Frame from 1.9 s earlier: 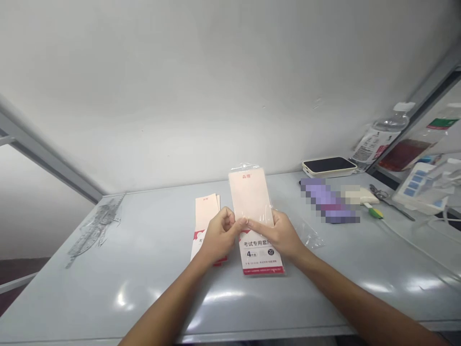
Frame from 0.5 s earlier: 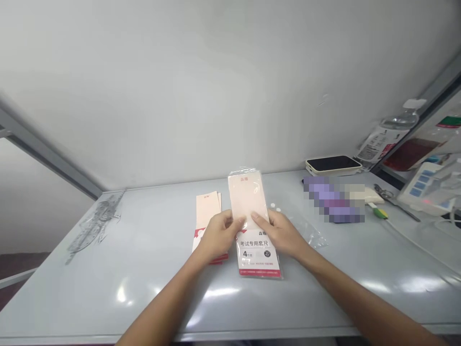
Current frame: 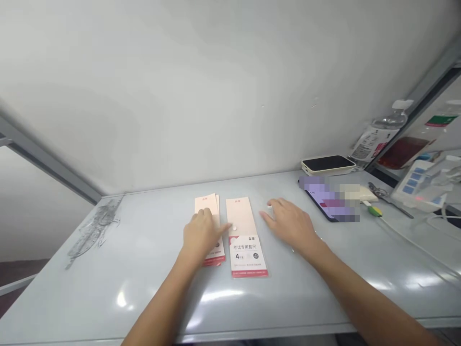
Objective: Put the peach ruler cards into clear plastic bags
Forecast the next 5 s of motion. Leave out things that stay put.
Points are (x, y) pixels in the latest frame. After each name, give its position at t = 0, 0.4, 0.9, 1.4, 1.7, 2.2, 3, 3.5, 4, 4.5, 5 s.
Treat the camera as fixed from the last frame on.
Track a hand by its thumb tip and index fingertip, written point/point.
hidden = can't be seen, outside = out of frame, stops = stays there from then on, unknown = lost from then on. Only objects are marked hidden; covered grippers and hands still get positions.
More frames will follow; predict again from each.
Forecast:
peach ruler card: (206, 221) (206, 221) (202, 222) (205, 204) (216, 199) (244, 211) (226, 201) (231, 205) (229, 205) (199, 193) (228, 205)
clear plastic bag: (281, 223) (277, 220) (283, 224) (283, 215) (275, 211) (260, 219) (263, 227) (252, 223) (263, 221) (256, 219) (259, 217)
left hand: (231, 224)/(214, 226) (223, 233)/(202, 225) (211, 225)/(196, 206) (208, 204)/(202, 209) (218, 202)/(217, 195) (237, 218)/(236, 214) (221, 206)/(220, 203) (228, 209)/(226, 204) (227, 209)/(226, 203) (199, 200)/(194, 203) (226, 211)/(227, 206)
right hand: (265, 213)/(270, 212) (271, 217)/(280, 213) (274, 227)/(291, 215) (276, 220)/(287, 210) (270, 200)/(276, 208) (259, 208)/(258, 219) (252, 225)/(251, 229) (249, 225)/(247, 226) (251, 221)/(247, 225) (250, 221)/(242, 217) (248, 219)/(239, 212)

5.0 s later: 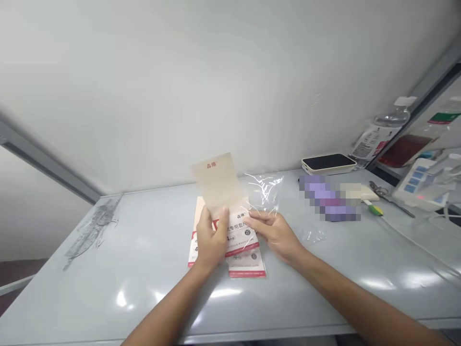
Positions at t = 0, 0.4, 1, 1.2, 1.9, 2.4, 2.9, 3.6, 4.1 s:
peach ruler card: (225, 207) (237, 216) (238, 220) (236, 233) (251, 267) (246, 254) (242, 245) (243, 222) (243, 235)
clear plastic bag: (258, 217) (262, 217) (261, 219) (258, 228) (264, 260) (257, 248) (255, 239) (255, 216) (257, 228)
left hand: (225, 211)/(225, 206) (235, 214)/(237, 208) (240, 222)/(243, 221) (233, 214)/(236, 207) (233, 229)/(235, 227) (228, 217)/(222, 224) (218, 207)/(216, 218) (231, 211)/(238, 215) (234, 216)/(235, 222)
right hand: (248, 219)/(238, 212) (254, 214)/(251, 196) (254, 213)/(252, 193) (250, 223)/(245, 201) (260, 248)/(242, 228) (255, 246)/(246, 233) (251, 247)/(247, 233) (254, 227)/(245, 211) (252, 212)/(242, 212)

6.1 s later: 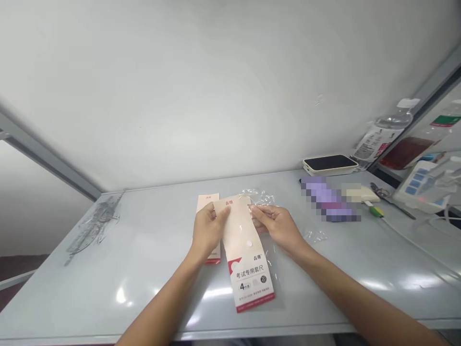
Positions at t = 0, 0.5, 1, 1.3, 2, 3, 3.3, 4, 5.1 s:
peach ruler card: (243, 250) (246, 256) (252, 263) (252, 249) (252, 225) (256, 230) (256, 230) (256, 230) (253, 254)
peach ruler card: (205, 207) (205, 207) (205, 207) (205, 207) (205, 207) (205, 207) (205, 207) (205, 207) (211, 226)
clear plastic bag: (259, 244) (259, 250) (260, 259) (256, 246) (254, 222) (257, 228) (258, 228) (257, 228) (254, 254)
clear plastic bag: (305, 230) (305, 230) (305, 230) (305, 230) (305, 230) (305, 230) (305, 230) (305, 230) (289, 226)
left hand: (232, 208)/(232, 208) (235, 213)/(233, 214) (242, 218)/(244, 219) (242, 215)/(244, 228) (239, 219)/(232, 234) (249, 222)/(249, 236) (246, 220)/(244, 236) (249, 222)/(250, 236) (220, 220)/(208, 210)
right hand: (253, 208)/(245, 208) (250, 216)/(251, 219) (245, 228)/(243, 221) (253, 214)/(249, 210) (249, 218)/(249, 210) (253, 213)/(251, 212) (253, 213)/(250, 213) (252, 214)/(251, 213) (269, 212)/(271, 204)

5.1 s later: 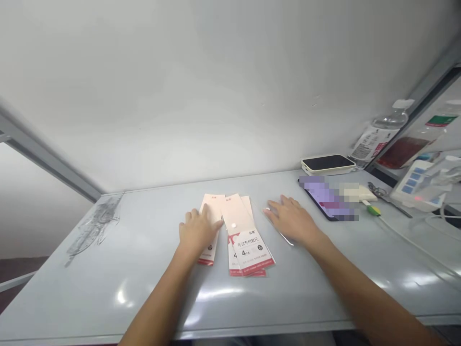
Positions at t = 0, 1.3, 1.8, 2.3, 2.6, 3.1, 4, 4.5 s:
peach ruler card: (211, 226) (245, 196) (234, 184) (235, 195) (236, 194) (218, 188) (217, 181) (221, 187)
clear plastic bag: (288, 226) (262, 233) (266, 224) (261, 215) (262, 217) (251, 219) (263, 215) (260, 211)
left hand: (220, 220)/(208, 211) (248, 228)/(236, 193) (238, 222)/(222, 188) (232, 210)/(213, 187) (232, 211)/(216, 188) (219, 203)/(204, 186) (222, 203)/(209, 185) (230, 213)/(218, 193)
right hand: (268, 212)/(271, 205) (251, 231)/(250, 210) (256, 216)/(252, 204) (262, 214)/(252, 210) (257, 213)/(256, 213) (252, 222)/(249, 205) (256, 213)/(251, 214) (255, 211)/(249, 211)

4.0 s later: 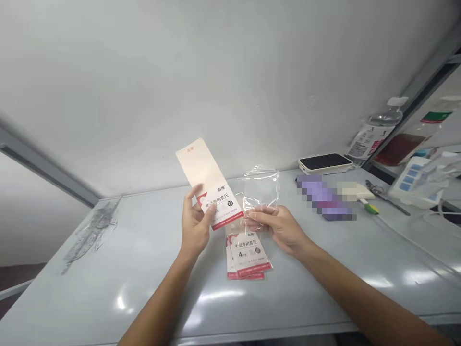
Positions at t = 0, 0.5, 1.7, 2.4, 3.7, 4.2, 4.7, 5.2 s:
peach ruler card: (210, 185) (215, 190) (239, 236) (240, 245) (250, 269) (244, 231) (242, 225) (249, 223)
clear plastic bag: (258, 217) (255, 213) (261, 235) (256, 236) (263, 258) (254, 227) (246, 224) (250, 221)
left hand: (217, 206)/(203, 188) (225, 216)/(213, 196) (213, 205)/(205, 192) (216, 206)/(218, 201) (226, 219)/(218, 230) (236, 222)/(242, 231) (230, 215)/(224, 229) (236, 221)/(232, 225)
right hand: (251, 215)/(247, 216) (250, 213)/(244, 214) (248, 233)/(240, 228) (245, 233)/(241, 223) (249, 252)/(254, 250) (249, 219)/(249, 221) (247, 222)/(241, 213) (243, 219)/(242, 214)

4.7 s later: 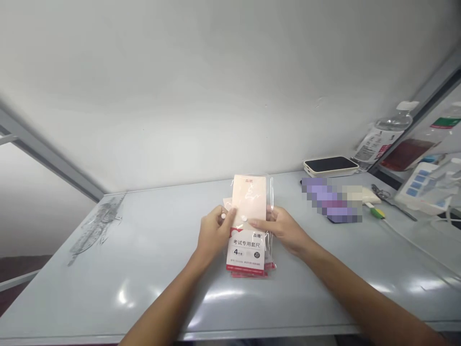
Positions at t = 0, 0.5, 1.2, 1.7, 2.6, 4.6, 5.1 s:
peach ruler card: (248, 224) (254, 222) (263, 213) (253, 224) (250, 228) (237, 230) (237, 230)
clear plastic bag: (252, 223) (256, 220) (264, 211) (255, 223) (251, 226) (238, 229) (238, 229)
left hand: (236, 214)/(230, 227) (241, 220)/(237, 224) (237, 212)/(240, 212) (245, 218)/(250, 225) (245, 220)/(247, 232) (266, 258)/(254, 275) (287, 298)/(271, 302)
right hand: (254, 221)/(247, 212) (249, 218)/(247, 213) (258, 208)/(258, 204) (249, 220)/(247, 217) (251, 218)/(248, 222) unknown

